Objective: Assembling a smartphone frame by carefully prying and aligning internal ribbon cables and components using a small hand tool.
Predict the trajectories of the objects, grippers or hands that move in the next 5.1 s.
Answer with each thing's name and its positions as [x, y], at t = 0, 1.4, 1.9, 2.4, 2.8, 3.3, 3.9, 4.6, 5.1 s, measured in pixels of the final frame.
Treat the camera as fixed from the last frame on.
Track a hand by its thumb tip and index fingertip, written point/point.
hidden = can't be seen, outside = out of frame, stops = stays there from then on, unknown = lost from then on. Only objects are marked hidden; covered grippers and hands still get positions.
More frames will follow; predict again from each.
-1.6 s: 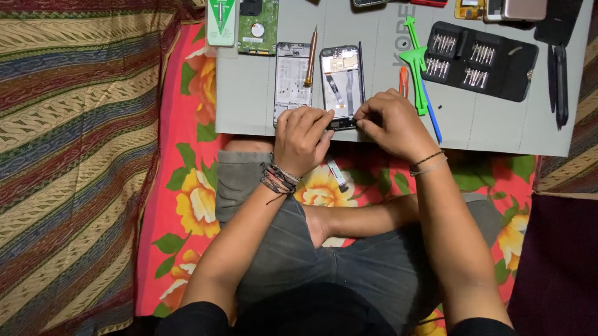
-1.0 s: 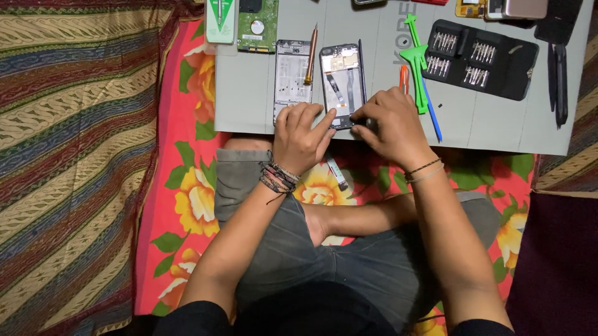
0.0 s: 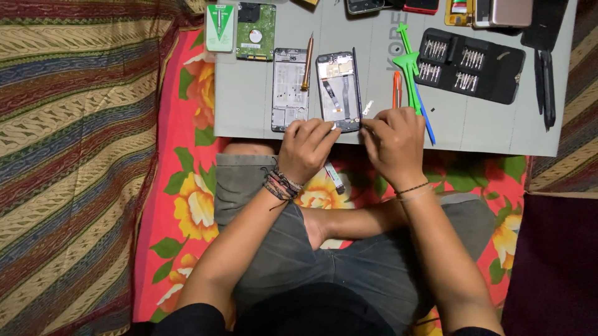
opened smartphone frame with ribbon cables: [338, 91] [337, 89] [336, 90] [344, 89] [371, 106] [342, 178] [343, 184] [353, 195] [342, 199]
left hand: [335, 134]/[339, 128] [349, 122]/[354, 119] [342, 123]/[353, 117] [360, 131]/[365, 119] [381, 136]/[371, 103] [362, 156]/[360, 158] [362, 161]/[358, 171] [348, 163]/[362, 146] [344, 171]/[350, 149]
right hand: [365, 129]/[364, 124] [377, 131]/[374, 126] [369, 136]/[366, 129] [369, 126]/[367, 129] [411, 129]/[411, 131] [373, 153]/[366, 150] [371, 159]/[366, 159] [370, 162]/[378, 148] [356, 155]/[362, 151]

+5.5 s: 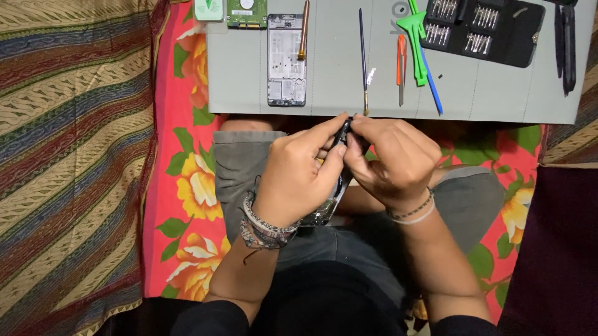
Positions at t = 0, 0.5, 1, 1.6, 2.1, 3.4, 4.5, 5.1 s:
opened smartphone frame with ribbon cables: [334, 175] [330, 169] [326, 173] [330, 168] [344, 195] [343, 200] [342, 200] [339, 195]
left hand: [337, 146]/[345, 117] [333, 138]/[338, 112] [326, 145]/[330, 125] [313, 139]/[320, 119] [325, 153]/[329, 167] [327, 162]/[333, 179] [324, 143]/[326, 178] [323, 140]/[321, 179]
right hand: [349, 125]/[350, 123] [348, 117]/[346, 114] [343, 126]/[335, 112] [353, 142]/[347, 120] [368, 158]/[358, 137] [359, 178]/[355, 152] [360, 169]/[354, 146] [369, 145]/[342, 152]

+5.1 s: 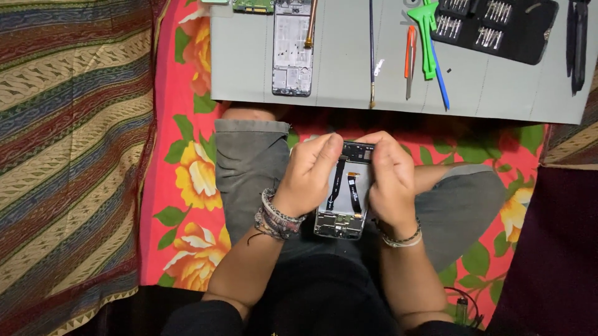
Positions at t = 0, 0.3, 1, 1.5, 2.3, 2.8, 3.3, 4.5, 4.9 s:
opened smartphone frame with ribbon cables: [347, 189] [347, 189] [349, 187] [350, 184] [353, 191] [356, 200] [352, 208] [366, 203] [356, 184]
left hand: [334, 132]/[329, 172] [332, 133]/[327, 171] [352, 145]/[342, 170] [353, 142]/[345, 168] [352, 158]/[343, 177] [354, 157]/[347, 177] [350, 162]/[358, 165] [354, 158]/[380, 148] [357, 167]/[338, 190]
right hand: [380, 140]/[350, 146] [373, 140]/[364, 164] [383, 140]/[369, 160] [378, 139]/[364, 160] [384, 152]/[370, 170] [402, 170]/[379, 177] [398, 172]/[385, 189] [407, 158]/[394, 176] [366, 153]/[374, 168]

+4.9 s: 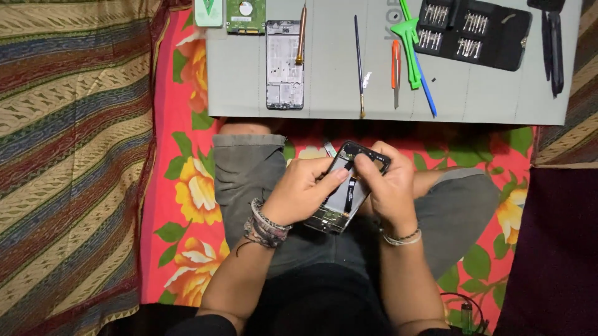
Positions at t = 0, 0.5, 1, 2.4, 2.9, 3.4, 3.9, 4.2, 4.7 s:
opened smartphone frame with ribbon cables: [346, 188] [342, 176] [339, 175] [343, 61] [332, 58] stops
thin dark-handled paintbrush: [360, 67] [360, 67] [360, 67] [360, 67] [360, 67] [360, 67] [360, 67] [360, 67] [370, 46]
left hand: [345, 171]/[327, 195] [329, 182]/[316, 191] [332, 172]/[316, 187] [333, 102]/[332, 86] [327, 98]/[326, 95] [330, 98]/[332, 93] [333, 97]/[333, 92] [334, 97]/[332, 90] [335, 99]/[331, 87]
right hand: [354, 157]/[363, 172] [348, 142]/[355, 153] [344, 150]/[350, 154] [344, 100]/[365, 92] [346, 112]/[361, 94] [374, 83]/[378, 66] [369, 84]/[377, 68] [373, 77]/[382, 74] [380, 94]/[384, 91]

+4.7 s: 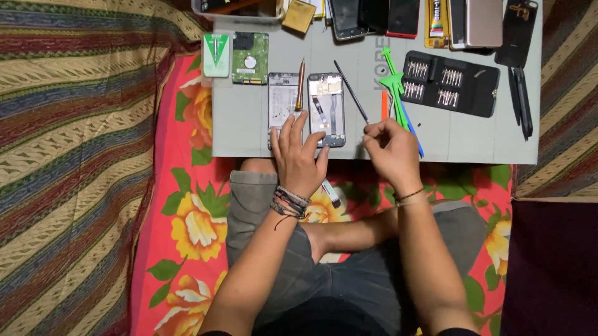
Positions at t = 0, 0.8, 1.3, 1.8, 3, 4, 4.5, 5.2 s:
small silver metal bracket: [347, 125] [332, 128] [331, 135] [329, 138] stops
right hand: [367, 140]/[370, 137] [340, 135]/[330, 123] [340, 138]/[331, 118] [340, 140]/[334, 136] [340, 141]/[336, 135] [343, 143]/[335, 141] [340, 140]/[336, 133] [336, 144]/[334, 140]

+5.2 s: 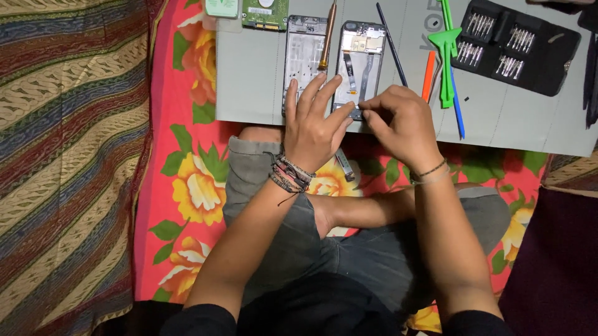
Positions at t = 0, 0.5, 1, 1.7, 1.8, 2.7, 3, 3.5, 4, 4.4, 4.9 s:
right hand: [367, 114]/[366, 109] [378, 111]/[376, 100] [370, 111]/[371, 105] [373, 112]/[376, 107] [370, 114]/[378, 107] [379, 111]/[375, 107] [376, 112]/[375, 109] [375, 114]/[375, 108] [382, 107]/[381, 97] [379, 102]/[380, 91] [375, 94]/[383, 89]

